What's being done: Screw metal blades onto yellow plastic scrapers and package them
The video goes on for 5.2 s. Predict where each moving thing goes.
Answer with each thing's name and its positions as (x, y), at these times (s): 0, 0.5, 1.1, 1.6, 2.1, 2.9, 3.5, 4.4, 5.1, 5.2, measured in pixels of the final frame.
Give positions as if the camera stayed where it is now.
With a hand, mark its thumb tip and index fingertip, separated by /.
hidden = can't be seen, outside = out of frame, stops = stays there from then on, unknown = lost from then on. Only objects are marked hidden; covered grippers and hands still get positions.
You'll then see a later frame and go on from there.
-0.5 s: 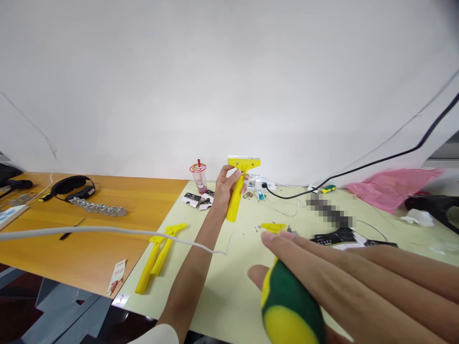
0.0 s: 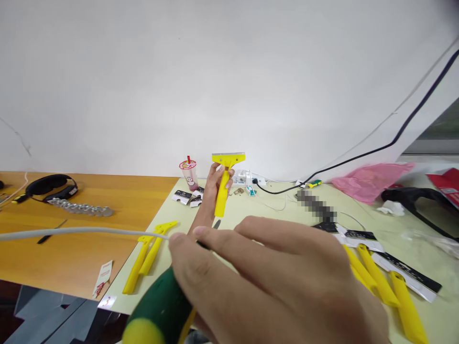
green and yellow screwdriver: hidden (246, 240) (250, 205) (250, 205) (269, 187) (278, 183) (282, 178) (267, 200) (277, 190) (281, 187)
yellow scraper with metal blade: (224, 183) (221, 183) (221, 182) (221, 183) (226, 183) (232, 188) (237, 194) (245, 209) (246, 213) (243, 214)
left hand: (227, 167)/(223, 165) (221, 166)/(217, 164) (223, 167)/(217, 164) (224, 167)/(218, 164) (231, 169)/(226, 164) (238, 174)/(234, 172) (243, 181)/(238, 180) (256, 198)/(250, 196) (254, 203)/(249, 198) (251, 203)/(247, 200)

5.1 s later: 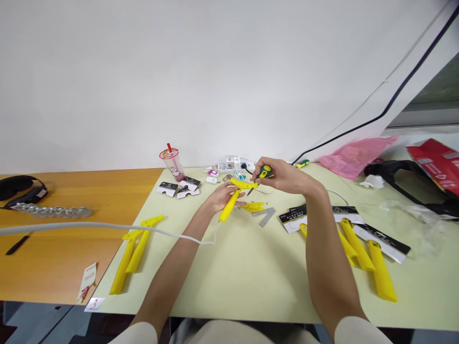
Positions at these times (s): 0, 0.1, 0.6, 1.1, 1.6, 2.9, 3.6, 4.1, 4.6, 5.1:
green and yellow screwdriver: (263, 174) (266, 170) (257, 172) (260, 206) (274, 207) (302, 176) (273, 184) (266, 189) (265, 190) (262, 191)
yellow scraper with metal blade: (233, 199) (231, 201) (223, 211) (227, 212) (231, 217) (233, 223) (228, 221) stops
left hand: (241, 188)/(236, 184) (238, 189)/(233, 185) (224, 196)/(221, 195) (225, 200)/(225, 198) (233, 203)/(230, 202) (238, 206)/(233, 204) (231, 204)/(226, 203) stops
right hand: (255, 180)/(257, 177) (256, 175)/(260, 172) (248, 176)/(252, 172) (256, 209)/(261, 205) (270, 209)/(275, 206) (293, 178)/(311, 173) (267, 186)/(277, 181) (261, 191)/(270, 185) (260, 193)/(268, 187) (257, 194)/(264, 188)

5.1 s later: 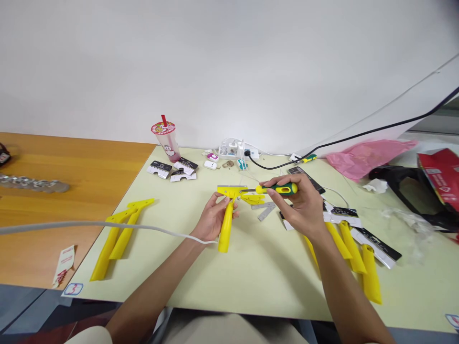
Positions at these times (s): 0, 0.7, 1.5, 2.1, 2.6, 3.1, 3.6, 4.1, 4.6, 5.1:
green and yellow screwdriver: (276, 189) (265, 187) (247, 172) (253, 175) (252, 173) (251, 174) (251, 176) (252, 174) stops
yellow scraper with metal blade: (227, 218) (226, 217) (224, 214) (225, 215) (225, 215) (225, 215) (225, 215) (225, 214) (224, 214) (221, 206)
left hand: (232, 198)/(227, 196) (231, 198)/(224, 195) (227, 195)/(220, 193) (229, 196)/(221, 193) (228, 196)/(220, 193) (228, 196)/(220, 193) (228, 196)/(220, 193) (228, 196)/(221, 193) (228, 195)/(219, 193) (221, 190)/(212, 188)
right hand: (269, 192)/(279, 186) (258, 189)/(260, 184) (244, 179)/(235, 161) (245, 180)/(241, 170) (246, 182)/(241, 165) (247, 180)/(241, 168) (244, 183)/(239, 170) (246, 180)/(240, 170) (240, 183)/(249, 171) (230, 179)/(253, 170)

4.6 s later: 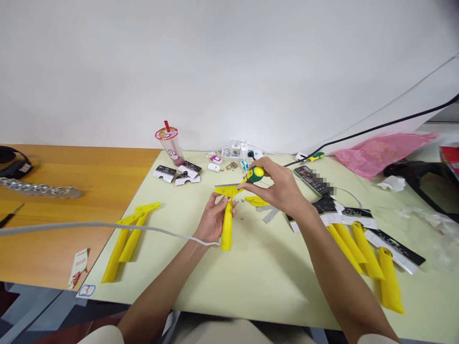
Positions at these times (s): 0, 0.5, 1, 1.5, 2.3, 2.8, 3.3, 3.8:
green and yellow screwdriver: (252, 176) (249, 175) (214, 145) (195, 165) (229, 189) (250, 196) (267, 183) (264, 174)
yellow scraper with metal blade: (227, 217) (224, 209) (185, 200) (137, 196) (166, 141) (220, 158) (237, 175) (241, 184)
black and white cardboard sleeve: (191, 168) (191, 168) (191, 168) (190, 168) (210, 179) (227, 178) (244, 151) (249, 151)
left hand: (230, 198)/(222, 195) (223, 193)/(214, 191) (179, 181)/(172, 184) (126, 183)/(119, 182) (154, 122)/(145, 126) (219, 144)/(203, 137) (248, 162)/(238, 162) (229, 137)/(236, 131)
right hand: (241, 186)/(250, 173) (230, 183)/(253, 173) (195, 146)/(201, 133) (190, 179)/(199, 167) (245, 188)/(228, 189) (267, 193)/(246, 190) (271, 176)/(262, 169) (245, 165)/(244, 176)

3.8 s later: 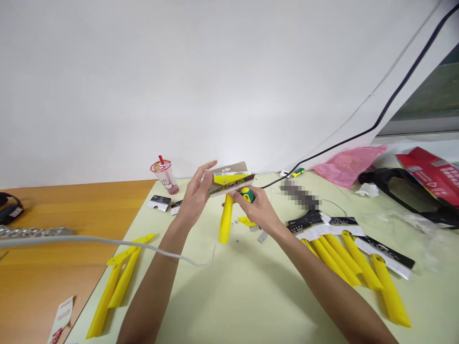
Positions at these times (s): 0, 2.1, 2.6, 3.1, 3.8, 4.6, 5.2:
green and yellow screwdriver: (247, 195) (140, 229) (150, 226) (240, 167) (265, 218) (261, 188) (258, 190)
yellow plastic scraper handle: (128, 270) (128, 270) (131, 261) (210, 194) (211, 201) (221, 209) (220, 210)
long yellow plastic scraper handle: (106, 296) (106, 296) (92, 301) (105, 286) stops
metal scraper blade: hidden hidden hidden hidden (265, 234) (242, 187) (239, 192)
right hand: (228, 189)/(231, 199) (143, 245)/(148, 232) (148, 240)/(156, 229) (226, 178)/(225, 163) (264, 229)/(261, 222) (242, 192)/(248, 190) (237, 191)/(251, 199)

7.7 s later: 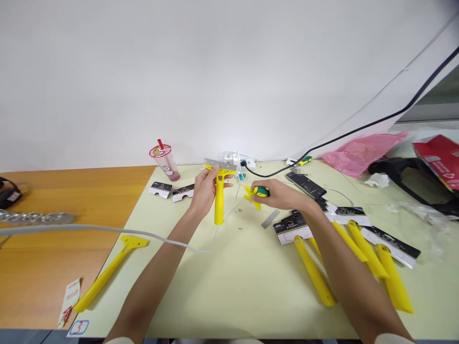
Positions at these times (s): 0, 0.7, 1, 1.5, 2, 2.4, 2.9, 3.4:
green and yellow screwdriver: (261, 192) (281, 174) (270, 177) (270, 178) (269, 180) (270, 177) (269, 181) (268, 182)
yellow plastic scraper handle: (219, 193) (234, 204) (235, 205) (235, 208) (232, 206) (232, 202) (229, 204) (225, 207)
metal scraper blade: (221, 164) (239, 175) (231, 175) (238, 176) (245, 177) (250, 177) hidden hidden
yellow plastic clamp plate: (252, 198) (251, 167) (239, 172) (241, 177) (246, 183) (245, 183) (248, 184) (245, 186)
left hand: (222, 163)/(224, 167) (240, 175)/(241, 178) (240, 175)/(243, 178) (249, 181)/(251, 184) (253, 187)/(251, 190) (252, 189)/(250, 186) (250, 190)/(251, 188) (249, 190)/(253, 194)
right hand: (251, 198)/(253, 196) (259, 165)/(261, 165) (248, 173)/(249, 177) (247, 184)/(252, 184) (247, 188)/(253, 185) (249, 179)/(252, 180) (249, 186)/(250, 184) (248, 192)/(250, 186)

